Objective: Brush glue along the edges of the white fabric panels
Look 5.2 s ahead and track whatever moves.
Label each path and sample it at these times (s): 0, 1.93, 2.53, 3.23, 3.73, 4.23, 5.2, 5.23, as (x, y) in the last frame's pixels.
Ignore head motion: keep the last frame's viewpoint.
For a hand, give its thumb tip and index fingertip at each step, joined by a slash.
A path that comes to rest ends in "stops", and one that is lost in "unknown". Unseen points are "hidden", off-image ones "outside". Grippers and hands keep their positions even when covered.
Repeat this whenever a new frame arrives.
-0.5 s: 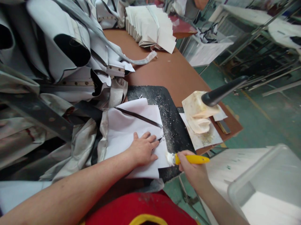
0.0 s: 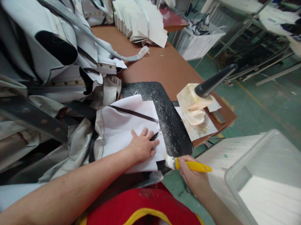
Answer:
yellow-handled glue brush: (189, 165) (222, 110) (169, 93) (156, 85) (170, 103) (169, 103) (179, 120) (180, 117)
white fabric bag panel with black straps and beige lining: (124, 131) (135, 139) (130, 136) (129, 136) (128, 138) (129, 138) (128, 140) (128, 140)
left hand: (155, 151)/(160, 142) (171, 152)/(170, 142) (155, 121)/(152, 108) (152, 121)/(148, 109) (149, 122)/(154, 119) stops
right hand: (182, 157)/(179, 162) (215, 101)/(206, 105) (164, 90)/(163, 97) (152, 84)/(151, 89) (165, 102)/(166, 108) (163, 101)/(163, 106) (172, 117)/(174, 124) (172, 116)/(174, 122)

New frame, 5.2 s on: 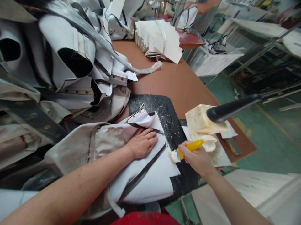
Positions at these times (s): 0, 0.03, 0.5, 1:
yellow-handled glue brush: (187, 149) (188, 146) (188, 145) (214, 186)
right hand: (179, 144)/(180, 152) (179, 142)/(180, 150) (180, 141)/(178, 146) (201, 175)/(198, 181)

